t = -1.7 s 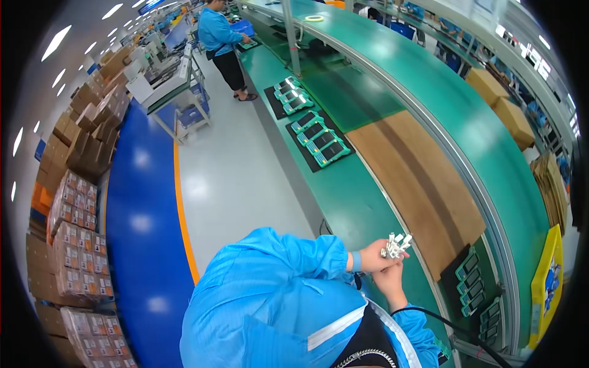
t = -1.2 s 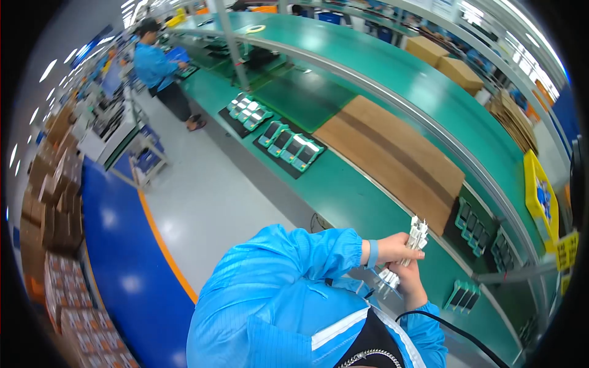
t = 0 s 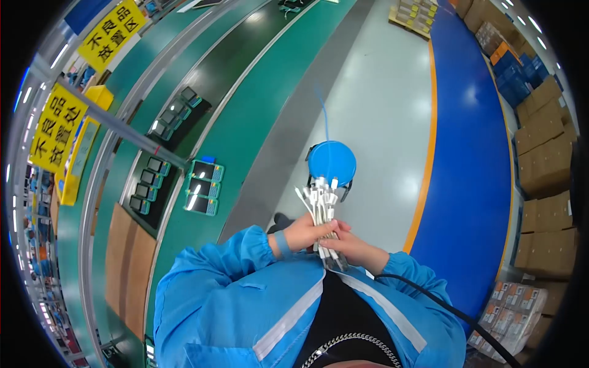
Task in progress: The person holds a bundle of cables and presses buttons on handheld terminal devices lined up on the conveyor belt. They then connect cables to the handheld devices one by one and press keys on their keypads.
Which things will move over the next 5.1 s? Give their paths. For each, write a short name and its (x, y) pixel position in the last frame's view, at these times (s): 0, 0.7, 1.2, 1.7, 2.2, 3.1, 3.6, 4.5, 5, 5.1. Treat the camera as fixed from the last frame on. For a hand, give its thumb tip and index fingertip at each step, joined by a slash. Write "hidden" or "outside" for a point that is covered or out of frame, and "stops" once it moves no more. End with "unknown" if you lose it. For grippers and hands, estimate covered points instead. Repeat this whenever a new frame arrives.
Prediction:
bundle of white cables: (324, 219) (243, 100) (238, 102) (234, 99) (239, 108) (230, 117) stops
left hand: (337, 223)/(345, 224) (247, 92)/(255, 94) (239, 96)/(243, 96) (233, 97)/(235, 97) (235, 101)/(236, 100) (224, 111)/(225, 108) stops
right hand: (320, 241)/(312, 232) (338, 161)/(344, 166) (310, 113)/(311, 117) (284, 134)/(285, 133) (288, 128)/(287, 130) (204, 91)/(208, 88) (204, 89)/(203, 87) (199, 93)/(194, 90) (189, 107)/(184, 96) (186, 109)/(179, 94)

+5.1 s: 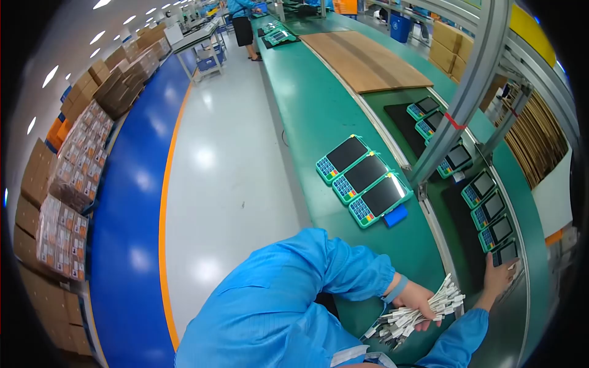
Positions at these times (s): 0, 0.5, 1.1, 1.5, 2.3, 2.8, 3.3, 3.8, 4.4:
bundle of white cables: (419, 313) (423, 305) (433, 281) (431, 295) (430, 273) (432, 281) (431, 274) (428, 275) (427, 264)
green handheld terminal: (503, 255) (506, 258) (477, 291) (462, 298) (495, 332) (494, 355) stops
green handheld terminal: (496, 234) (496, 234) (496, 234) (496, 234) (496, 234) (502, 243) (512, 261) (464, 271) (489, 285)
left hand: (434, 319)/(435, 324) (438, 309)/(437, 309) (448, 284)/(448, 280) (443, 300)/(440, 298) (449, 252)/(453, 262) (450, 270)/(449, 272) (449, 266)/(445, 268) (447, 272)/(444, 272) (444, 253)/(445, 255)
right hand: (493, 256)/(516, 259) (497, 258)/(518, 263) (463, 303)/(488, 299) (442, 312)/(473, 310) (484, 337)/(498, 343) (494, 256)/(514, 258) (502, 267)/(514, 276) (447, 284)/(472, 281) (477, 305)/(498, 303)

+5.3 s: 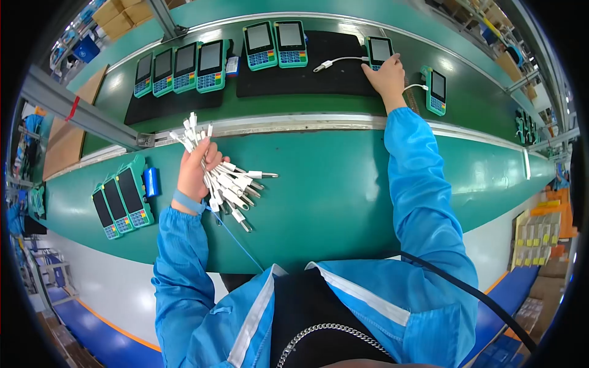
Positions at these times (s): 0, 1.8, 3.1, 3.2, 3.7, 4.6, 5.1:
bundle of white cables: (216, 170) (216, 170) (207, 171) (207, 169) (208, 167) (205, 167) (206, 175)
green handheld terminal: (379, 52) (344, 79) (416, 60) stops
green handheld terminal: (291, 44) (291, 44) (291, 44) (291, 44) (291, 44) (264, 41) (208, 127)
black mat: (308, 74) (308, 74) (308, 74) (352, 71) (286, 65) (256, 73) (256, 73)
left hand: (206, 139)/(213, 134) (206, 139)/(214, 135) (196, 143)/(198, 137) (195, 144)/(195, 135) (202, 137)/(208, 135) (200, 140)/(201, 137) (209, 151)/(211, 153)
right hand: (368, 65)/(400, 54) (366, 110)/(362, 78) (411, 84)/(422, 78) (385, 72)/(397, 65) (334, 72)/(349, 50) (262, 57)/(285, 38) (228, 147)/(226, 107)

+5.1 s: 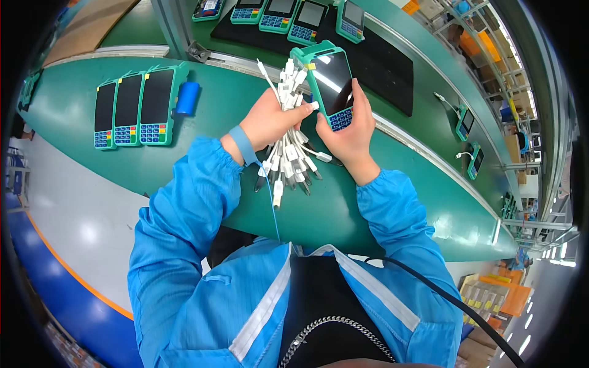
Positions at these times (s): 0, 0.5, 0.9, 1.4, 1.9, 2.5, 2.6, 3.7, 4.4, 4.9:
bundle of white cables: (289, 129) (295, 134) (286, 145) (317, 201) (303, 163) (304, 164) (305, 162) (288, 130) (265, 120) (257, 116)
green handheld terminal: (331, 85) (328, 87) (322, 99) (226, 94) (196, 100) stops
green handheld terminal: (352, 20) (352, 20) (352, 20) (352, 20) (352, 20) (352, 20) (352, 20) (326, 85) (431, 110) (428, 116)
black mat: (262, 37) (262, 37) (262, 37) (262, 37) (262, 37) (287, 51) (279, 49) (268, 42) stops
left hand: (311, 106)/(308, 108) (319, 110)/(318, 116) (307, 126)/(306, 131) (325, 222)/(327, 214) (320, 162)/(327, 158) (332, 164)/(330, 163) (333, 165)/(331, 164) (306, 103)/(302, 107) (264, 84)/(265, 84) (256, 78)/(261, 73)
right hand: (325, 113)/(356, 78) (338, 119)/(373, 86) (328, 130)/(359, 93) (242, 123)/(260, 81) (383, 69)/(374, 52) (331, 57)/(354, 48) (320, 54)/(344, 45) (319, 110)/(346, 84) (422, 115)/(436, 120) (457, 141)/(466, 144)

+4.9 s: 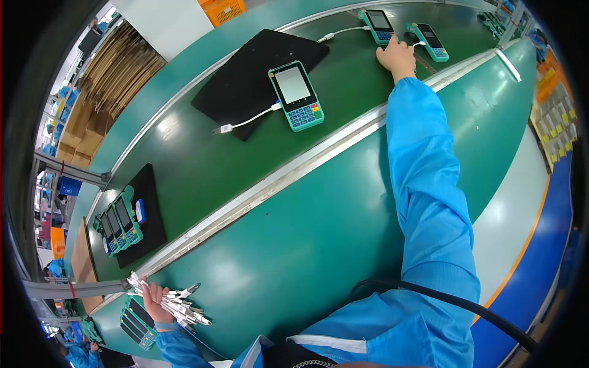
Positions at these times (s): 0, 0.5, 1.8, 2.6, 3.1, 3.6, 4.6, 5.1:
bundle of white cables: (170, 300) (166, 302) (159, 303) (159, 304) (159, 306) (158, 302) stops
green handheld terminal: (295, 95) (295, 95) (295, 95) (295, 95) (310, 87) (312, 80) stops
green handheld terminal: (128, 217) (128, 217) (136, 272) (168, 168) (184, 154) stops
green handheld terminal: (117, 226) (117, 226) (117, 226) (117, 226) (117, 226) (117, 226) (137, 278) (130, 261)
left hand: (143, 286)/(144, 276) (144, 289)/(147, 290) (140, 295)/(145, 296) (143, 291)/(142, 280) (141, 289)/(143, 288) (144, 288)/(148, 294) (141, 293)/(144, 287) (138, 287)/(142, 281)
right hand: (382, 49)/(396, 36) (371, 42)/(385, 24) (150, 287)/(133, 259) (174, 180)/(184, 156) (319, 123)/(341, 100) (185, 207)/(174, 177) (152, 284)/(130, 264) (145, 268)/(125, 236)

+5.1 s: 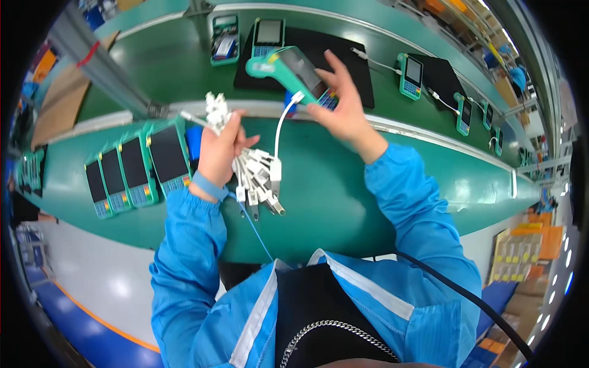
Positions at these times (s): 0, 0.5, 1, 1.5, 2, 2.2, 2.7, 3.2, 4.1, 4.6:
bundle of white cables: (241, 156) (242, 153) (244, 157) (245, 161) (251, 163) stops
green handheld terminal: (299, 78) (409, 50) stops
left hand: (239, 115)/(246, 113) (243, 119)/(248, 112) (242, 119)/(245, 115) (241, 123)/(215, 110) outside/(420, 342) unknown
right hand: (310, 104)/(328, 55) (385, 56)/(402, 52) (412, 105)/(425, 95) (432, 102)/(457, 83) (519, 248)/(566, 247) unknown

